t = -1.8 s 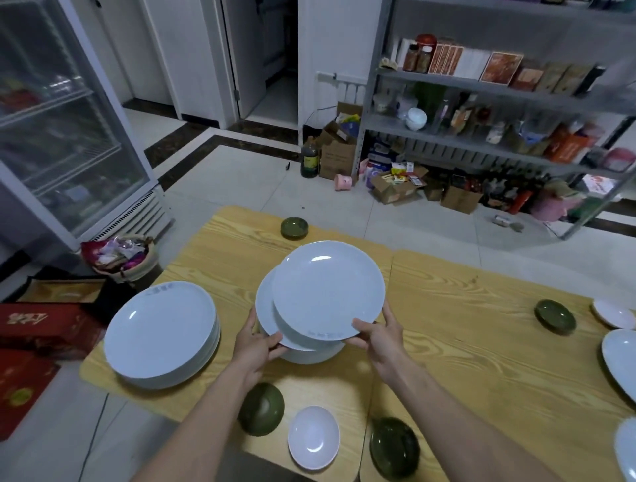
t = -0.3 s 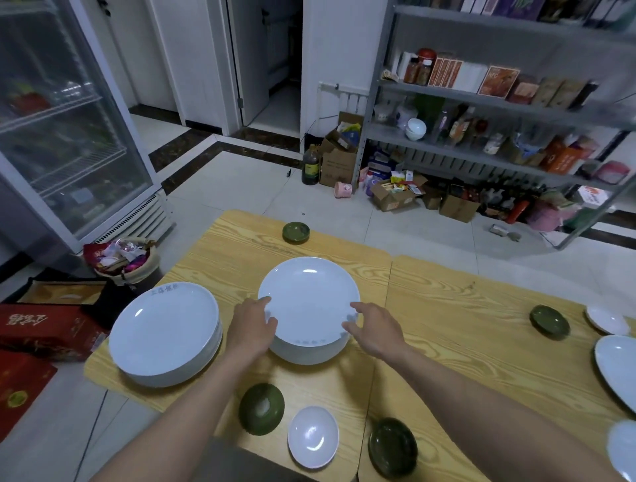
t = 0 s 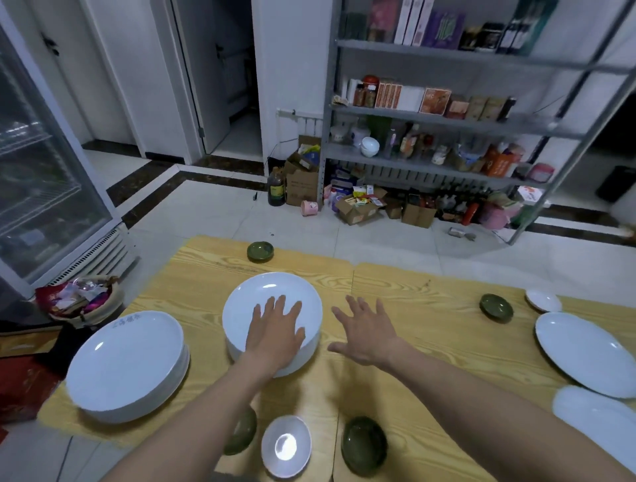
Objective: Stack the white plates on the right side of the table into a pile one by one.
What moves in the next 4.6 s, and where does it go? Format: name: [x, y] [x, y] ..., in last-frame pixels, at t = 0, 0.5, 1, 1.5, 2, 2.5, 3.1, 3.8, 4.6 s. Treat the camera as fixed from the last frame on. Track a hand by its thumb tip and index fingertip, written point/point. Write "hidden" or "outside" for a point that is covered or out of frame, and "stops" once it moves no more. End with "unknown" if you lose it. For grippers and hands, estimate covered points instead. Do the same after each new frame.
large white plate: [599, 422] [599, 422] [599, 422] [596, 448] [592, 453] [599, 467] [615, 452] outside outside
left hand: [302, 322]/[298, 296] [503, 390]/[493, 348] outside [617, 430]/[571, 424] [616, 448]/[588, 443] outside/[593, 468] outside/[635, 475] outside outside
right hand: [328, 342]/[334, 302] [529, 408]/[534, 361] outside outside outside outside outside outside outside

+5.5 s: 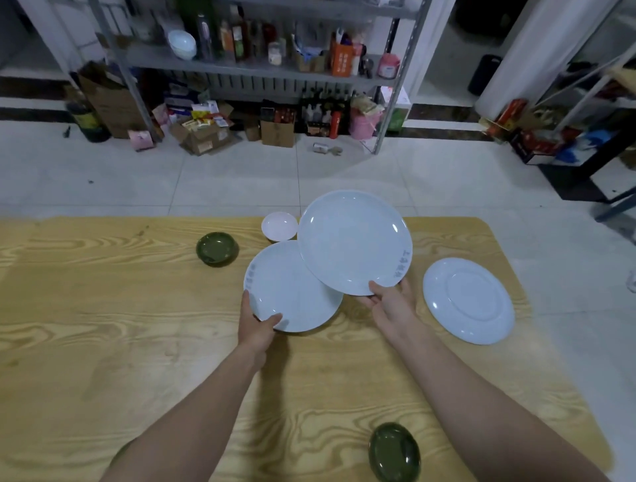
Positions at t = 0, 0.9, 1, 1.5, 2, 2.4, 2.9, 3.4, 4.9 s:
large white plate: [355, 242] [336, 222] [324, 220] [176, 286] outside outside outside outside outside
large white plate: [292, 286] [269, 272] [254, 274] [55, 393] outside outside outside outside hidden
left hand: [283, 315]/[252, 287] [259, 313]/[211, 282] [244, 318]/[190, 287] [63, 447]/outside outside outside outside outside outside
right hand: [365, 283]/[382, 262] [358, 263]/[368, 238] [347, 264]/[359, 237] [213, 349]/[236, 296] outside outside outside outside outside

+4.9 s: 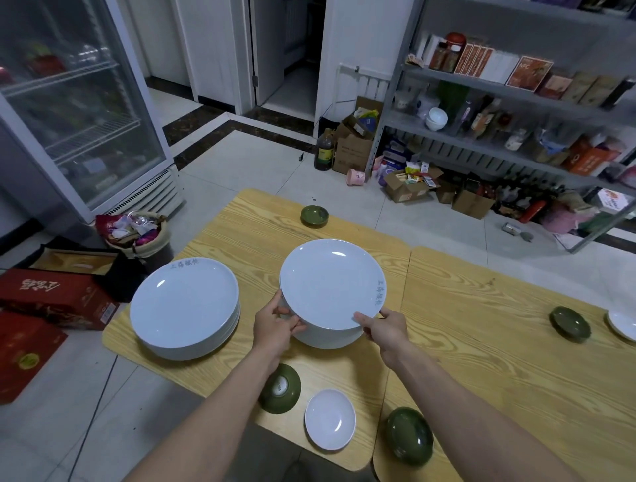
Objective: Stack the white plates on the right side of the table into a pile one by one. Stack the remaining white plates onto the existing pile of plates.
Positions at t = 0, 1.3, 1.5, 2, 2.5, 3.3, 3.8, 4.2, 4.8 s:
large white plate: [332, 283] [315, 273] stops
left hand: [297, 320]/[284, 285] outside outside outside outside outside outside outside outside
right hand: [354, 317]/[360, 308] outside outside outside outside outside outside outside outside

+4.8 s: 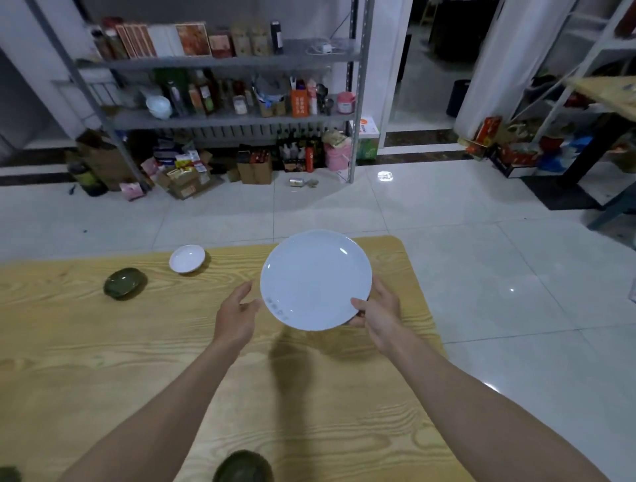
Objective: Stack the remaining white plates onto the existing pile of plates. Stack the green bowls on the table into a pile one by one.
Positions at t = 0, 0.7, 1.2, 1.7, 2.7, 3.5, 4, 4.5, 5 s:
large white plate: [316, 280] [105, 327] outside outside outside outside stops
left hand: [256, 298]/[250, 280] outside outside outside outside outside outside outside outside
right hand: [349, 303]/[360, 270] [120, 363]/[160, 312] outside outside outside outside outside outside outside

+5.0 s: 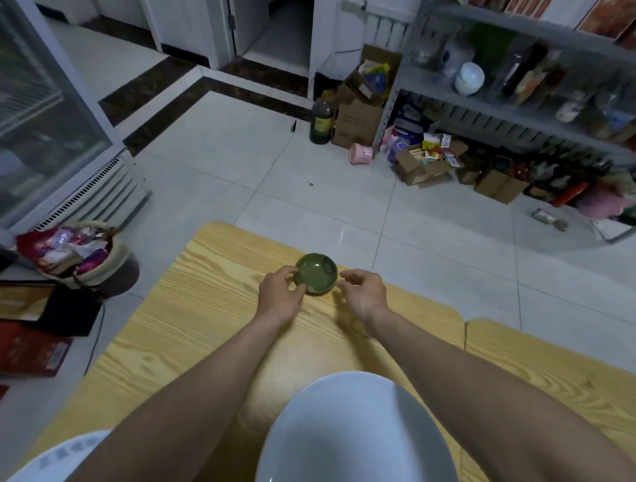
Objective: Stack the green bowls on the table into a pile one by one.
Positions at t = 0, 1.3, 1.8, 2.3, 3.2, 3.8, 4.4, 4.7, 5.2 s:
small green bowl: [315, 273] [528, 384] outside outside outside outside outside outside outside
left hand: [303, 287]/[299, 273] [466, 373]/[458, 325] outside outside outside outside outside outside outside
right hand: [338, 282]/[338, 276] [573, 428]/[582, 410] outside outside outside outside outside outside outside

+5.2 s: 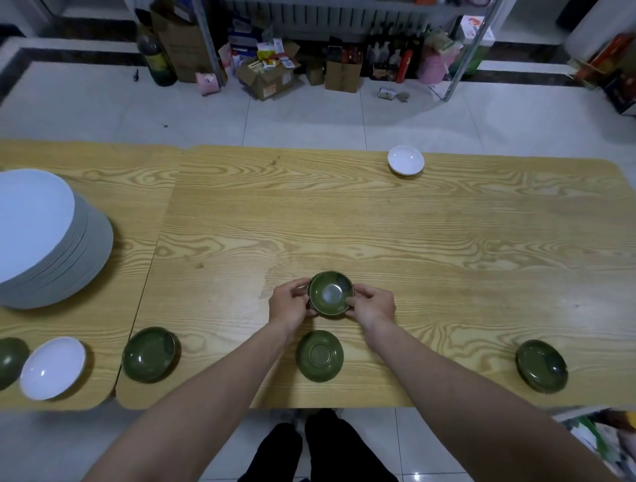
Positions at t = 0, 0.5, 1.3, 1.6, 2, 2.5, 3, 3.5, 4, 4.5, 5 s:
small green bowl: [320, 355] [320, 355] [321, 354] [322, 352] [324, 337] [325, 349] [327, 347] [406, 338] [522, 344] [610, 353] [603, 355]
left hand: [303, 299]/[312, 282] [298, 301]/[302, 286] [313, 349]/[299, 348] [316, 358]/[305, 352] [307, 352]/[303, 335] [302, 354]/[304, 345] [302, 359]/[302, 347] [350, 348]/[355, 336] [450, 343]/[455, 331] [542, 363]/[537, 344] [539, 377]/[522, 349]
right hand: [349, 303]/[352, 288] [345, 306]/[358, 299] [325, 362]/[343, 360] [322, 363]/[340, 358] [325, 360]/[342, 350] [346, 374]/[344, 356] [343, 371]/[350, 357] [425, 366]/[436, 350] [545, 384]/[554, 368] outside outside

